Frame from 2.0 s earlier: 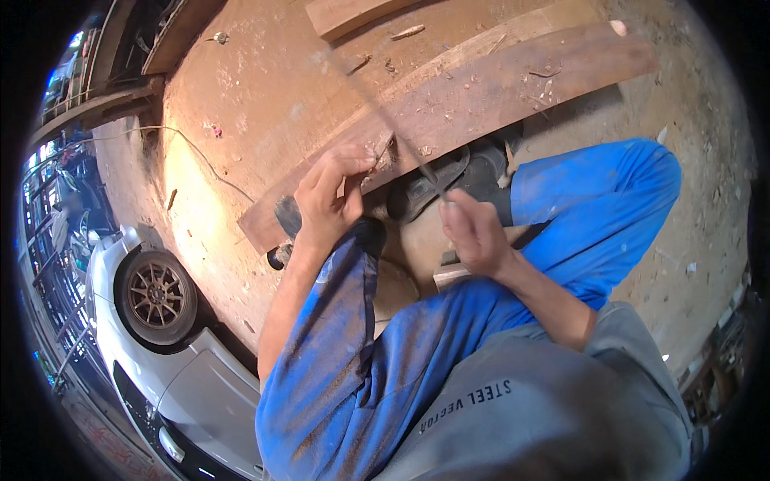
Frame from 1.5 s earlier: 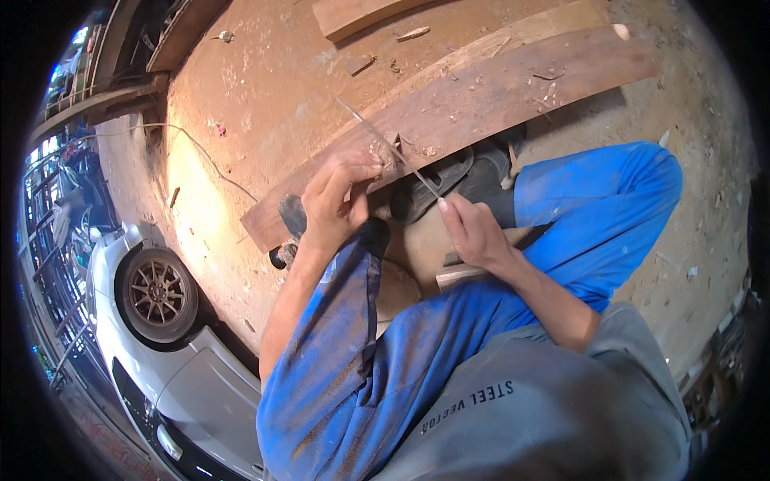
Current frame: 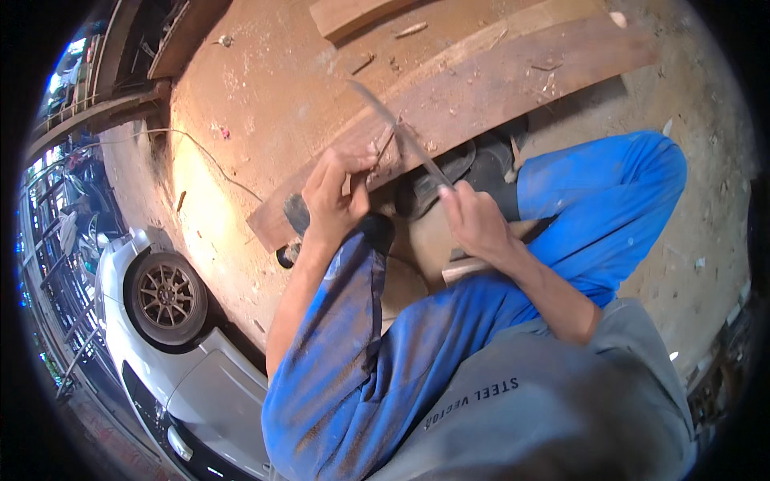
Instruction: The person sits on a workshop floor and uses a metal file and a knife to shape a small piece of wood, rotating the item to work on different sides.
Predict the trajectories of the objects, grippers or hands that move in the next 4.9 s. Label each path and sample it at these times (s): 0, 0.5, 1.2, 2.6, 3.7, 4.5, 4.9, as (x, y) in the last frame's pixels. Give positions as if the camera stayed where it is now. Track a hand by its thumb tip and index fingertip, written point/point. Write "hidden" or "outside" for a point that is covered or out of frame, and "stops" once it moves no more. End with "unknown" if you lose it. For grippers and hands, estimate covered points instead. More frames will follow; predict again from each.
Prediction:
long knife with wooden handle: (417, 149) (414, 138) (411, 138) (439, 125) (401, 154) (407, 150) (414, 129)
small tapered wooden stick: (379, 152) (373, 145) (364, 147) (398, 170) (381, 168) (381, 175) (385, 169)
left hand: (355, 170)/(366, 161) (351, 167)/(356, 163) (346, 160)/(348, 154) (355, 159)/(360, 154) (375, 169)/(386, 195) (371, 177)/(383, 200) (373, 177)/(382, 200)
right hand: (445, 195)/(459, 201) (445, 197)/(454, 202) (442, 196)/(451, 208) (424, 183)/(433, 183) (435, 193)/(449, 202) (434, 185)/(455, 193) (445, 178)/(458, 195)

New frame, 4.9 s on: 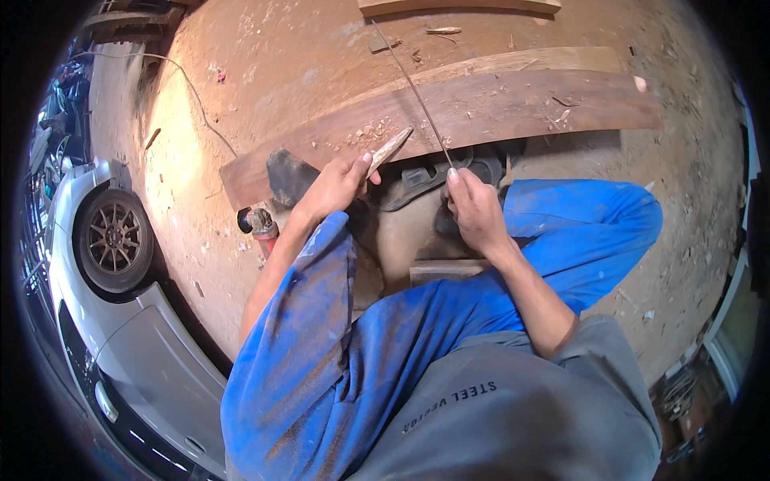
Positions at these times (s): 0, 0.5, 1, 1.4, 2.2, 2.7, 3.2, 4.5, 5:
long knife with wooden handle: (430, 120) (404, 144) (408, 144) (365, 149) (383, 148) (403, 145) (413, 147) (401, 152) (405, 150)
small tapered wooden stick: (385, 152) (373, 151) (351, 138) (361, 141) (363, 146) (360, 146) (363, 153) (368, 149) (366, 147)
left hand: (372, 155)/(371, 182) (368, 169)/(359, 152) (338, 148)/(331, 135) (353, 158)/(343, 140) (361, 160)/(350, 140) (361, 160)/(351, 139) (364, 165)/(358, 145) (359, 163)/(356, 147) (344, 163)/(351, 146)
right hand: (448, 174)/(452, 194) (434, 187)/(442, 205) (436, 183)/(445, 202) (400, 201)/(408, 215) (415, 194)/(421, 215) (430, 173)/(417, 215) (437, 171)/(432, 210) (435, 172)/(432, 210) (429, 169)/(427, 207)

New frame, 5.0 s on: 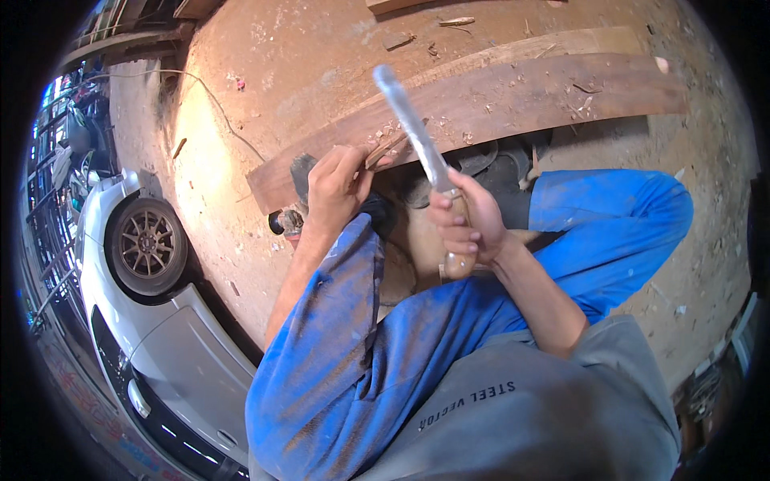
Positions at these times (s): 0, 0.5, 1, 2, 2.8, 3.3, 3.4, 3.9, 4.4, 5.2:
long knife with wooden handle: (425, 149) (408, 157) (451, 133) (465, 121) (447, 111) (436, 140) (432, 141) (429, 141) (434, 142) (435, 145)
small tapered wooden stick: (385, 148) (377, 151) (388, 152) (437, 175) (396, 145) (398, 142) (395, 144) (392, 135) (394, 143) (395, 143)
left hand: (365, 166)/(370, 148) (366, 163)/(364, 152) (379, 159)/(371, 151) (416, 165)/(402, 132) (384, 150)/(390, 135) (390, 146)/(398, 131) (388, 146)/(392, 133) (381, 141)/(384, 130) (376, 146)/(383, 135) (373, 150)/(384, 139)
right hand: (451, 167)/(449, 206) (447, 179)/(449, 224) (474, 152)/(462, 192) (433, 167)/(447, 171) (456, 147)/(451, 177) (465, 171)/(470, 189) (464, 175)/(471, 193) (458, 173)/(467, 191) (462, 170)/(474, 188) (460, 167)/(473, 187)

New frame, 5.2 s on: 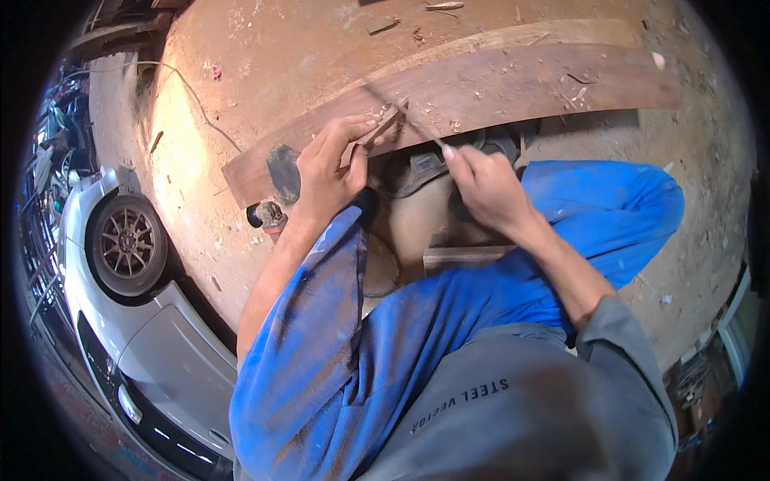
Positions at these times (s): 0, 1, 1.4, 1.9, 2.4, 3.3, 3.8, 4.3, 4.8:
long knife with wooden handle: (421, 129) (419, 132) (418, 136) (408, 149) (388, 140) (396, 129) (392, 125) (396, 112) (401, 115)
small tapered wooden stick: (379, 126) (371, 125) (371, 127) (375, 121) (368, 117) (365, 117) (363, 109) (367, 103) (373, 105)
left hand: (354, 134)/(367, 122) (367, 131)/(356, 128) (370, 134)/(352, 143) (368, 129)/(343, 149) (363, 129)/(333, 150) (371, 130)/(335, 148) (375, 122)/(340, 139) (382, 108)/(346, 122) (384, 108)/(348, 118)
right hand: (448, 153)/(461, 173) (447, 160)/(459, 176) (442, 172)/(453, 189) (442, 180)/(452, 194) (431, 186)/(444, 198) (437, 176)/(443, 181) (433, 164)/(449, 175) (436, 155)/(449, 171) (440, 148)/(454, 165)

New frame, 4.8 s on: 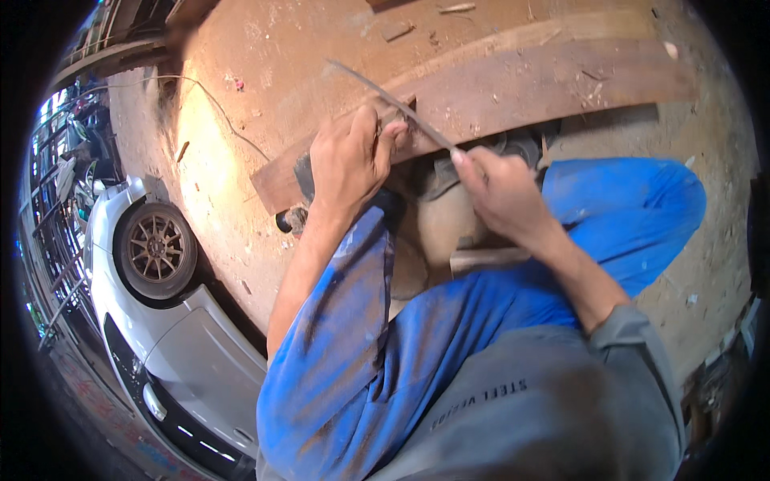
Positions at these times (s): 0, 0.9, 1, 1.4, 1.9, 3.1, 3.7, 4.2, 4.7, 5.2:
long knife with wooden handle: (421, 123) (422, 120) (421, 121) (416, 120) (418, 124) (409, 124) (417, 119) (409, 133) (398, 135) (403, 127)
small tapered wooden stick: (392, 115) (390, 112) (389, 113) (388, 109) (388, 113) (379, 109) (378, 108) (380, 117) stops
left hand: (403, 117)/(369, 129) (402, 109)/(368, 127) (398, 103)/(365, 124) (387, 105)/(359, 124) (385, 113)/(357, 134) (373, 110)/(348, 137) (368, 106)/(345, 132) (366, 112)/(344, 139) (371, 121)/(349, 141) (380, 122)/(357, 137)
right hand: (460, 154)/(475, 170) (459, 151)/(476, 168) (456, 153)/(472, 168) (450, 149)/(463, 163) (443, 163)/(459, 181) (431, 168)/(446, 183) (435, 158)/(452, 174) (438, 164)/(456, 180) (435, 167)/(454, 181) (441, 171)/(455, 189)

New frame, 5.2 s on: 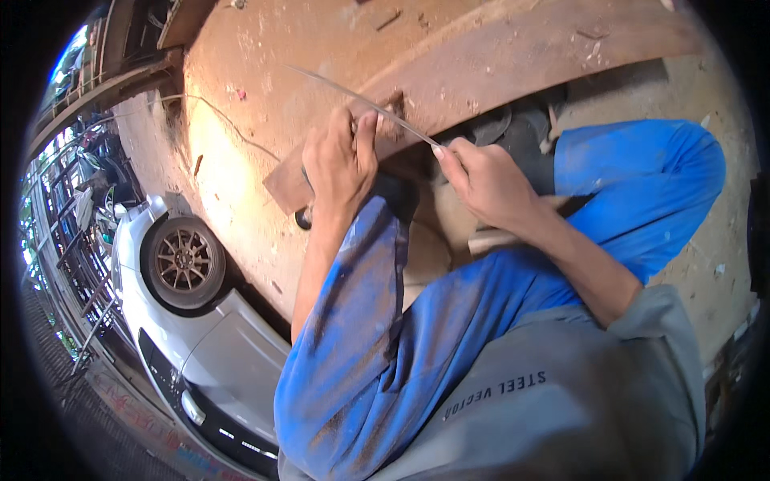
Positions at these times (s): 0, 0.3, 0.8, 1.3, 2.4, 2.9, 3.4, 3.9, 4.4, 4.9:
long knife with wooden handle: (397, 120) (408, 115) (410, 116) (419, 111) (405, 109) (418, 111) (487, 97) (416, 141) (416, 141) (417, 134)
small tapered wooden stick: (378, 113) (375, 112) (373, 109) (373, 109) (390, 142) (390, 119) (385, 125) (376, 123) (391, 107) (380, 112)
left hand: (372, 118)/(353, 137) (371, 120)/(351, 142) (368, 115)/(349, 140) (356, 112)/(341, 141) (399, 132)/(397, 135) (400, 128)/(420, 127) (385, 140)/(383, 117) (372, 134)/(354, 127) (384, 100)/(366, 99) (366, 101)/(348, 105)
right hand: (441, 160)/(460, 177) (445, 152)/(464, 170) (449, 147)/(471, 164) (450, 143)/(470, 158) (422, 160)/(435, 170) (432, 154)/(437, 165) (499, 139)/(503, 149) (449, 175)/(456, 185) (444, 170)/(447, 193) (446, 167)/(457, 189)

